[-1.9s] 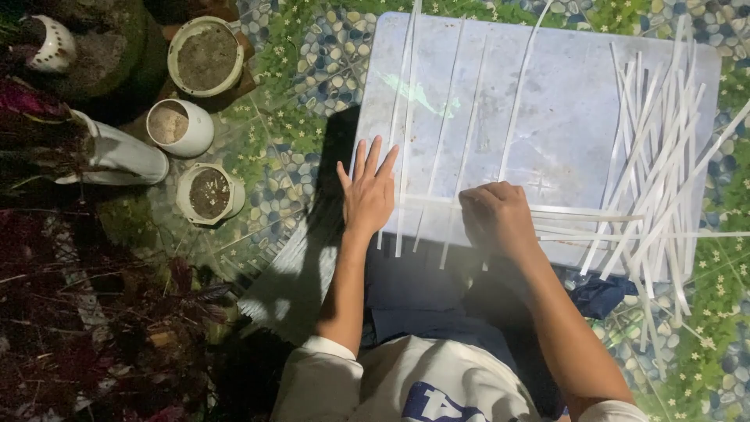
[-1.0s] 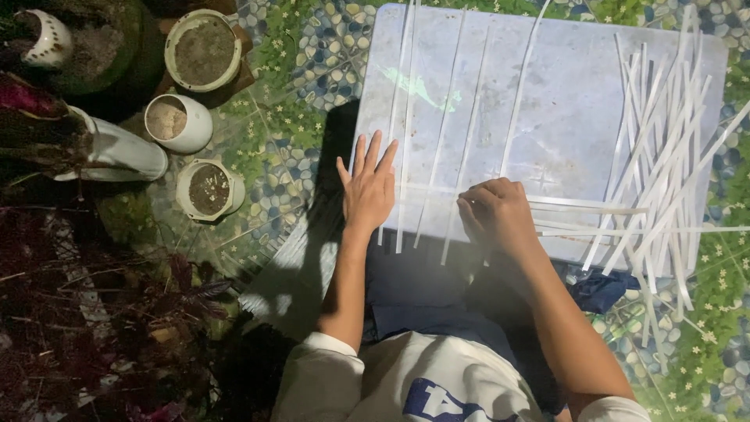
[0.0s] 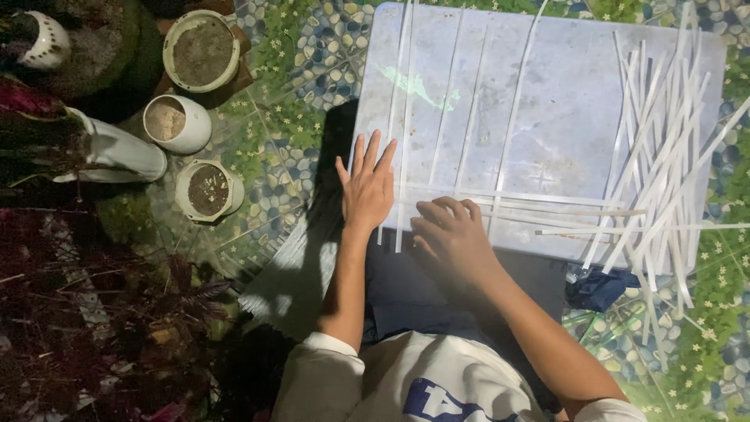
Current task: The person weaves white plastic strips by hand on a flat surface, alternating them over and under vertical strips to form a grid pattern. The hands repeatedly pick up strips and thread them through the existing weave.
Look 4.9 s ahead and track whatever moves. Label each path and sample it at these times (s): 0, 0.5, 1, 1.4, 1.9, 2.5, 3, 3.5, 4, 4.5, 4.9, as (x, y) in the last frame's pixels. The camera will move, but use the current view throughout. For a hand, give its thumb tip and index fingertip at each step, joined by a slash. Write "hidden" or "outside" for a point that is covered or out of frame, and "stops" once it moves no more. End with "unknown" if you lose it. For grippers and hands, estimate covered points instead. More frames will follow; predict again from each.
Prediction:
right hand: (414, 239)/(414, 223) (425, 240)/(421, 220) (423, 236)/(424, 214) (392, 225)/(398, 189) (390, 227)/(400, 192) (390, 230)/(401, 189) (429, 240)/(427, 187) (422, 239)/(427, 188) (449, 231)/(453, 180) stops

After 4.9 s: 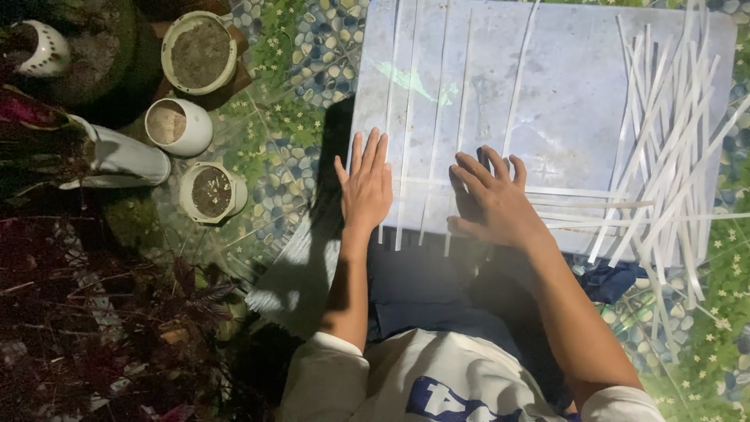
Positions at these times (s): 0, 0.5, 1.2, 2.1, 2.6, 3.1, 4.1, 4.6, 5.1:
long curved white plastic strip: (512, 115) (512, 115) (512, 115) (508, 122) (497, 122) stops
left hand: (386, 165)/(386, 137) (387, 167)/(386, 137) (383, 168)/(385, 138) (382, 167)/(385, 139) (382, 167)/(385, 139) (382, 167)/(385, 139) (430, 182)/(427, 145) (442, 198)/(437, 161) (442, 198)/(437, 160)
right hand: (454, 222)/(453, 169) (454, 219)/(457, 169) (471, 190)/(461, 183) (499, 230)/(497, 179) (490, 228)/(489, 179) (498, 230)/(511, 175) (632, 230)/(649, 208) (597, 228)/(619, 231) (604, 255)/(612, 254)

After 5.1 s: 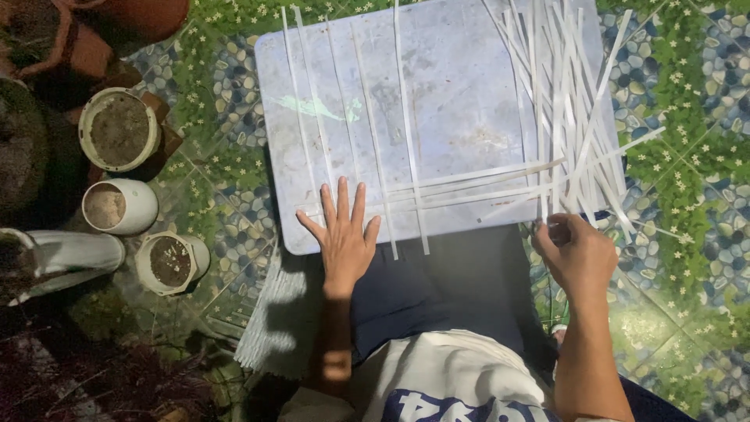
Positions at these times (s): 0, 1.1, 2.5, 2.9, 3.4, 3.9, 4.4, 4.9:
white plastic strip: hidden hidden (521, 120) (525, 163) (511, 153) (512, 122) (487, 41) (462, 68)
left hand: (379, 217)/(363, 183) (382, 214)/(362, 180) (382, 216)/(363, 182) (370, 209)/(342, 172) (373, 164)/(362, 129) (409, 160)/(399, 120) (435, 165)/(412, 122) (433, 167)/(409, 122)
right hand: (542, 226)/(550, 221) (550, 166)/(550, 153) (549, 117)/(544, 113) (562, 175)/(554, 167) (531, 164)/(524, 156) (534, 135)/(536, 130) (495, 42)/(498, 42) (476, 74)/(474, 73)

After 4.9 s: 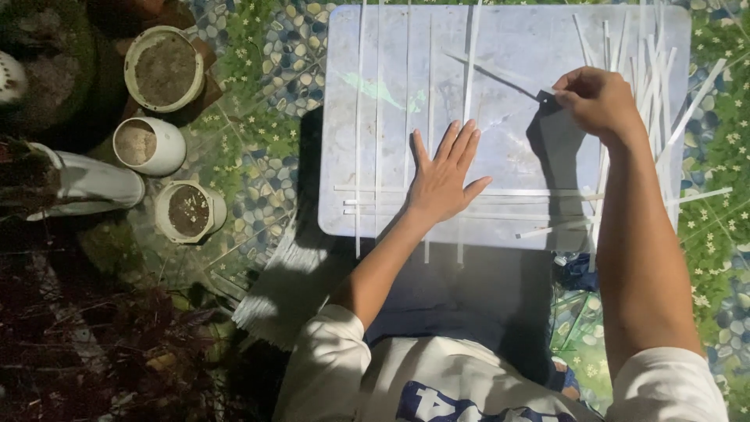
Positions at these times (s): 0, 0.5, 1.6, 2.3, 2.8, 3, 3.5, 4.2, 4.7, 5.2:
white plastic strip: (545, 86) (535, 124) (527, 146) (527, 152) (522, 163) (518, 161) (510, 161) (502, 159) (502, 159) (499, 164)
long curved white plastic strip: (466, 120) (466, 120) (466, 120) (466, 134) (454, 136) (442, 131) stops
left hand: (491, 179)/(478, 129) (488, 179)/(473, 130) (468, 170)/(424, 134) (459, 186)/(431, 147) (457, 185)/(426, 147) (455, 185)/(419, 149) (387, 183)/(362, 154) (382, 190)/(371, 161) stops
right hand: (558, 95)/(557, 94) (557, 128)/(549, 130) (521, 143)/(512, 139) (512, 149)/(511, 142) (499, 158)/(493, 150) (496, 160)/(490, 152) (482, 163)/(474, 145) (442, 153)/(437, 150) (436, 154)/(433, 148) (425, 136)/(432, 136)

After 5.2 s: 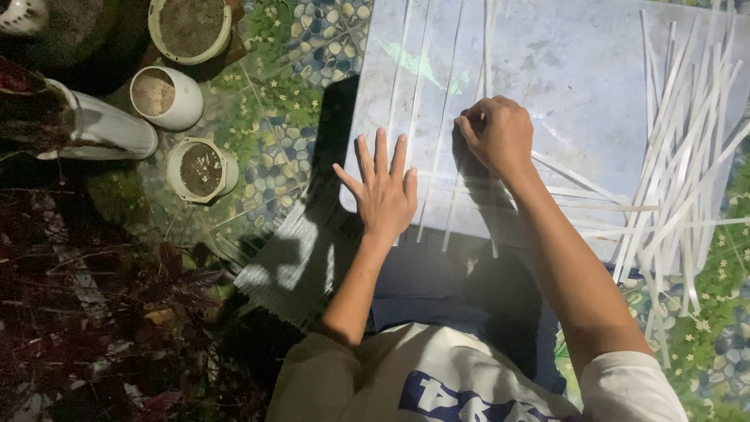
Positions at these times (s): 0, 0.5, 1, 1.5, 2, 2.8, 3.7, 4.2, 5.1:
white plastic strip: (539, 157) (541, 154) (539, 155) (528, 156) (520, 166) (514, 173) stops
left hand: (413, 170)/(405, 138) (412, 172)/(405, 138) (463, 194)/(448, 152) (464, 196)/(442, 153) (463, 195)/(442, 152) (461, 198)/(445, 152) (456, 200)/(439, 152) (463, 195)/(439, 153) (465, 197)/(445, 154)
right hand: (464, 118)/(472, 119) (472, 123)/(472, 118) (473, 128)/(468, 123) (453, 138)/(453, 136) (464, 146)/(459, 140) (457, 158)/(453, 146) (456, 169)/(451, 138) (482, 178)/(479, 148) (496, 205)/(484, 170)

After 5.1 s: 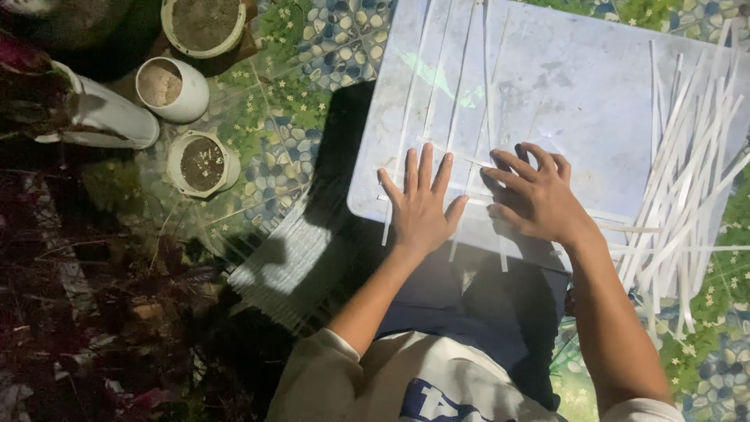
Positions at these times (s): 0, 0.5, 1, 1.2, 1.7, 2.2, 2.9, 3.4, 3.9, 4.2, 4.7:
white plastic strip: (511, 175) (512, 173) (513, 174) (514, 174) (506, 173) (503, 166) (498, 170) (492, 170) (490, 171) (494, 172) (487, 169)
long curved white plastic strip: (491, 129) (498, 131) (520, 129) (515, 121) stops
left hand: (468, 197)/(451, 155) (468, 197)/(451, 156) (469, 198)/(451, 156) (470, 198)/(451, 155) (469, 198)/(452, 156) (465, 193)/(435, 149) (425, 180)/(395, 146) (422, 185)/(393, 146) (420, 187)/(395, 146) stops
right hand: (496, 207)/(487, 173) (493, 237)/(496, 173) (487, 240)/(503, 171) (486, 236)/(500, 174) (500, 170)/(496, 167) (484, 158)/(478, 147) (424, 134)/(432, 132) (426, 142)/(427, 134) (424, 138)/(419, 136) (427, 143)/(421, 140) (421, 157)/(417, 147)

